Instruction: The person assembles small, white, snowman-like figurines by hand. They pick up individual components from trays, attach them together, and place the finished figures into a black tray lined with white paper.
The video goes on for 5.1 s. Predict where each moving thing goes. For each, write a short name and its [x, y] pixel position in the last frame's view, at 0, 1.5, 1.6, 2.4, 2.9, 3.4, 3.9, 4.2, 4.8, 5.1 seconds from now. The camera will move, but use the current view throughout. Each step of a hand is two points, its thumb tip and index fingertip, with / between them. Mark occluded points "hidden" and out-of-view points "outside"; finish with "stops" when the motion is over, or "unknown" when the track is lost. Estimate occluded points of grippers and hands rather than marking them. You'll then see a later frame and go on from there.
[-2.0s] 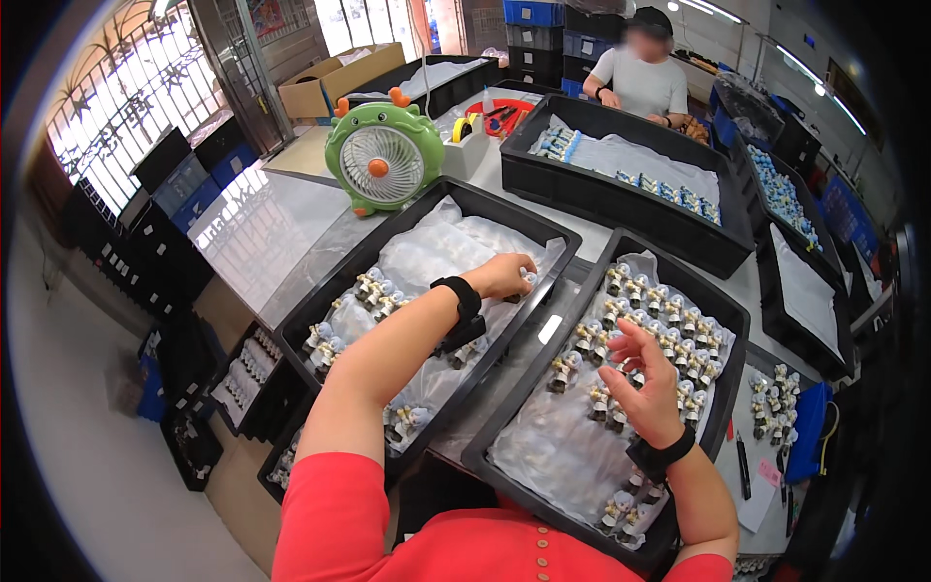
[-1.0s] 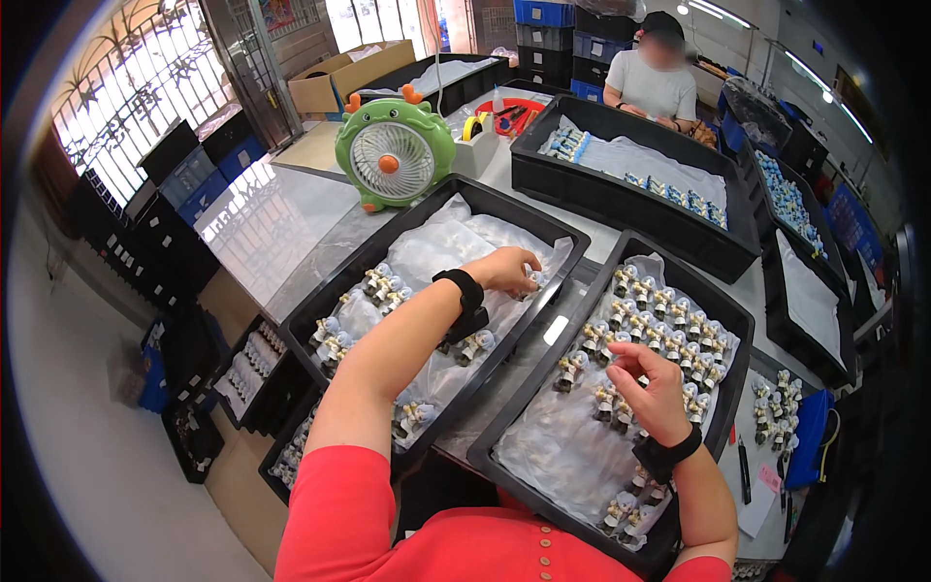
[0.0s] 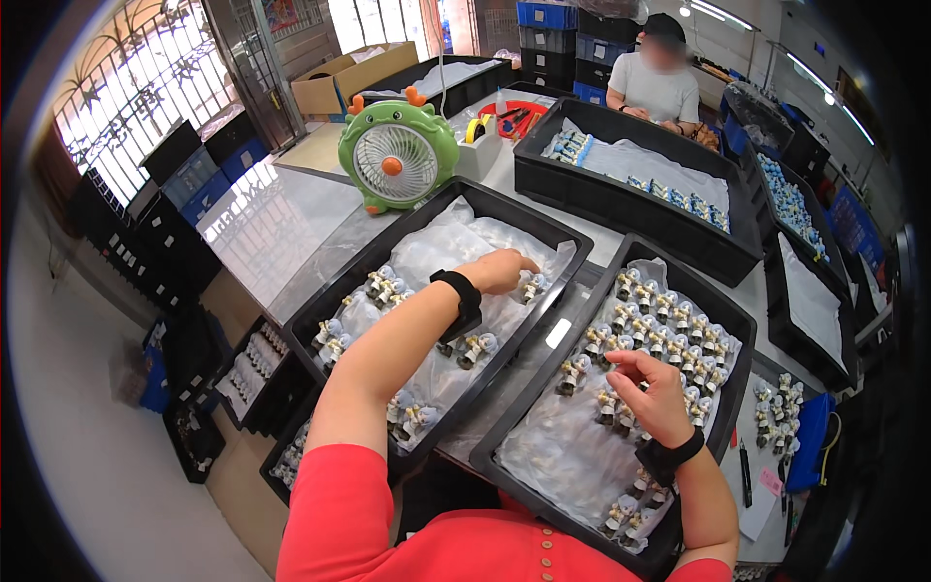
left hand: [511, 279]/[533, 268] [423, 290]/[440, 266] [387, 311]/[402, 287] [403, 416]/[421, 391] [419, 426]/[442, 410] [413, 423]/[433, 411] [415, 426]/[430, 415] [412, 425]/[427, 416] [408, 424]/[422, 414] [404, 416]/[421, 403]
right hand: [613, 378]/[612, 361] [623, 374]/[618, 359] [620, 378]/[615, 363] [498, 399]/[492, 387] [478, 383]/[476, 363] [466, 377]/[461, 372] [466, 397]/[466, 390] [457, 415]/[456, 408] [451, 392]/[453, 391] [447, 392]/[450, 388]

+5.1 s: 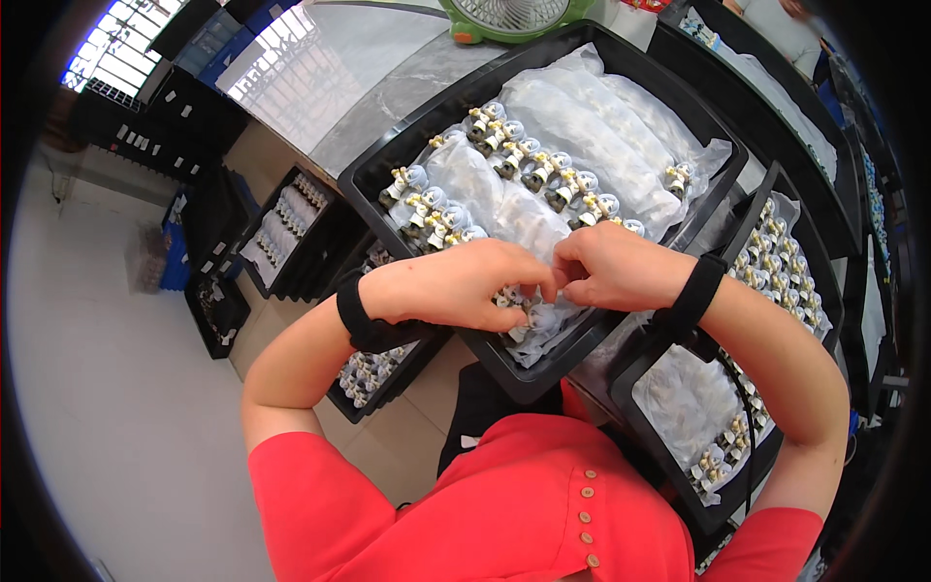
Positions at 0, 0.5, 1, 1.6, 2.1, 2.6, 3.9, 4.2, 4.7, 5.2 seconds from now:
left hand: [517, 316]/[542, 301] [463, 251]/[484, 218] [473, 264]/[487, 226] [475, 259]/[484, 223] unknown
right hand: [574, 289]/[572, 281] [535, 331]/[528, 273] [538, 315]/[526, 277] [535, 313]/[518, 280] [534, 318]/[508, 269] [538, 314]/[522, 281] [555, 274]/[558, 238] [693, 172]/[688, 166] [695, 170]/[686, 160] [706, 176]/[703, 176]

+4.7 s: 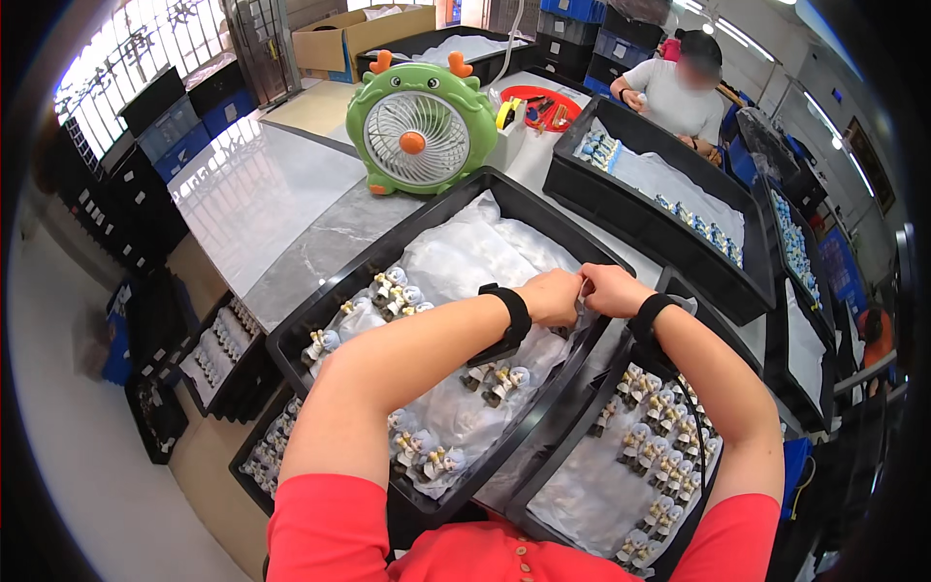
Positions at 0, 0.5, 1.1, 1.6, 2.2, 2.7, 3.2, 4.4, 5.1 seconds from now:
small white and gold figurine: [564, 310] [563, 305] [577, 280] [588, 285] stops
left hand: [567, 322]/[567, 298] [566, 301]/[565, 282] [576, 279]/[573, 270] [585, 277]/[576, 270] [590, 287]/[577, 274] [442, 393]/[449, 375] [419, 471]/[439, 436] [421, 458]/[440, 433] [422, 455]/[439, 435]
right hand: [587, 296]/[579, 287] [600, 295]/[598, 296] [604, 299]/[602, 299] [611, 286]/[607, 271] [617, 303]/[616, 285] [587, 304]/[575, 303] [575, 327]/[565, 333] [619, 298]/[612, 290] [622, 461]/[593, 453]

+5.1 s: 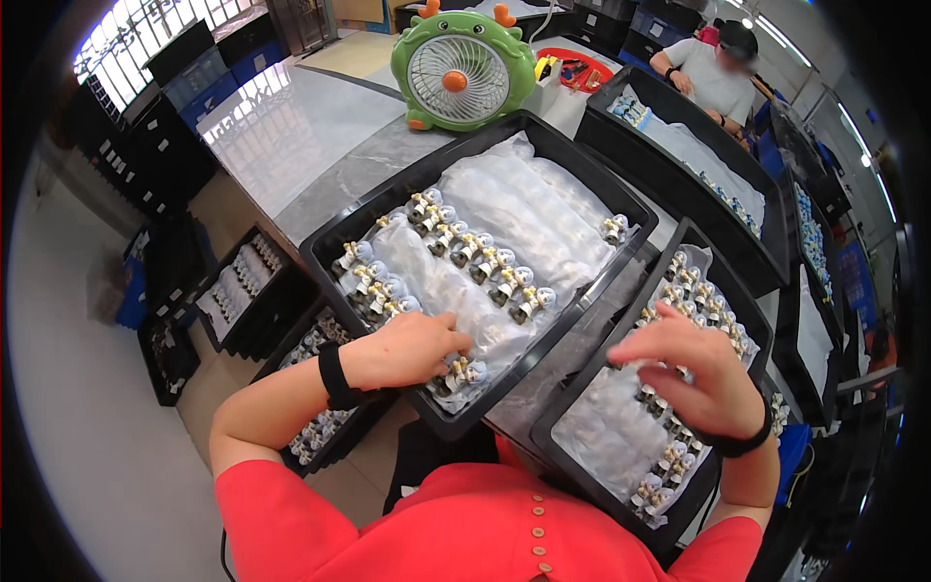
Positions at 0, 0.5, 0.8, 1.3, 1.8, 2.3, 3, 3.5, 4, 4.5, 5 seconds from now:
right hand: [646, 375]/[620, 356] outside [695, 554]/[689, 571] [700, 418]/[701, 406] [680, 402]/[676, 393] [669, 396]/[663, 382] [659, 392]/[650, 378] [632, 242]/[637, 247] [597, 280]/[600, 286] [558, 302]/[573, 294] [572, 281]/[595, 283]

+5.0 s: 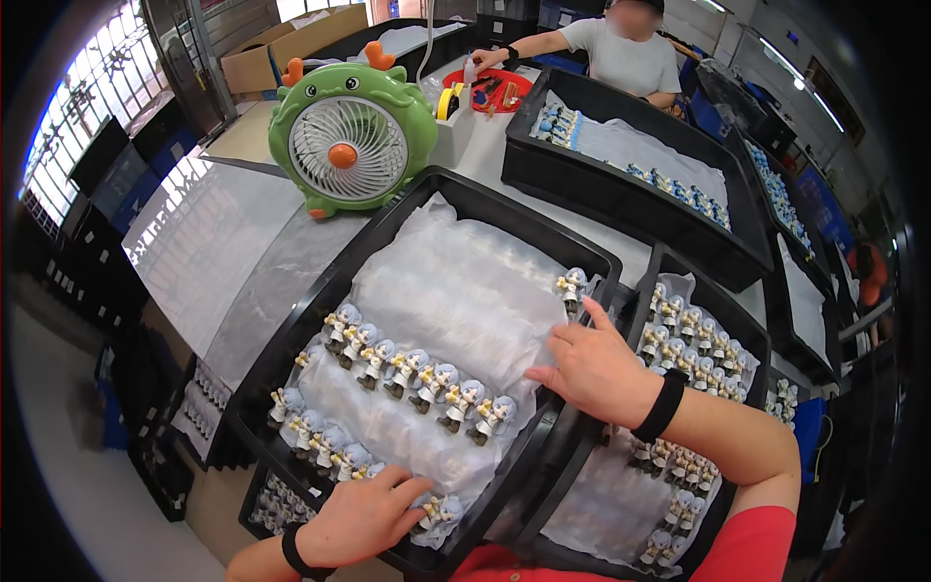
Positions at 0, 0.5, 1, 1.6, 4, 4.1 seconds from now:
left hand: [423, 516]/[430, 489] [424, 506]/[427, 483] [416, 500]/[427, 473] [381, 482]/[386, 461] [266, 366]/[272, 356] [266, 367]/[271, 357]
right hand: [532, 373]/[560, 359] [562, 373]/[563, 344] [499, 496]/[496, 474] [453, 505]/[462, 487] [449, 484]/[389, 460] [443, 487]/[390, 463]

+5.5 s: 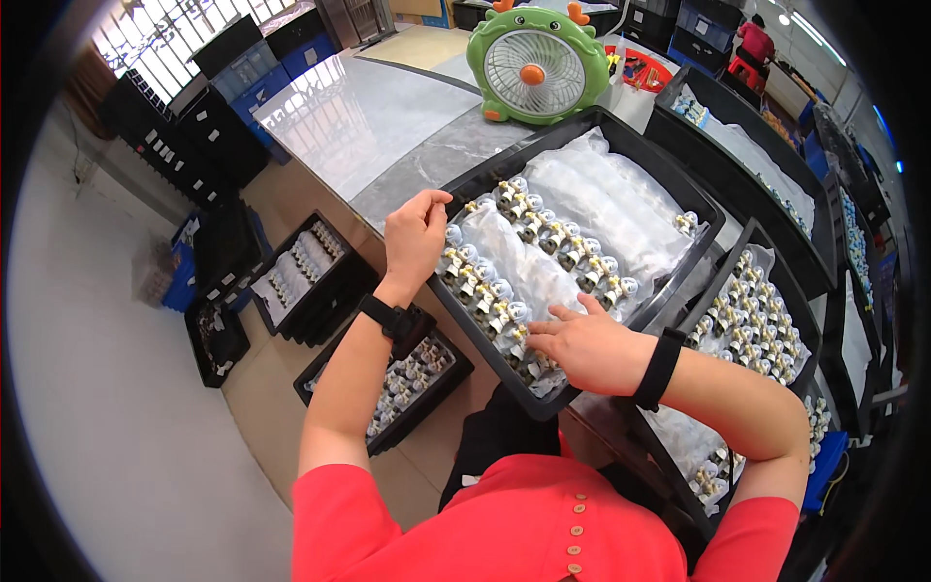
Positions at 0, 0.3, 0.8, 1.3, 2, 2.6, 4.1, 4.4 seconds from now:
small white and gold figurine: [540, 365] [540, 365] [540, 365] [540, 365] [540, 365] [539, 359] [734, 338] [735, 340]
left hand: [440, 202]/[445, 199] [440, 203]/[444, 199] [444, 207]/[448, 203] [453, 216]/[454, 209] [499, 305]/[527, 269] [524, 359]/[546, 336] [728, 351]/[729, 302] [725, 339]/[724, 308]
right hand: [567, 360]/[532, 335] [533, 323]/[502, 291] [624, 331]/[597, 297] [707, 400]/[705, 374] [690, 403]/[686, 379] [682, 376]/[677, 359] [701, 368]/[748, 312] [700, 373]/[758, 310]

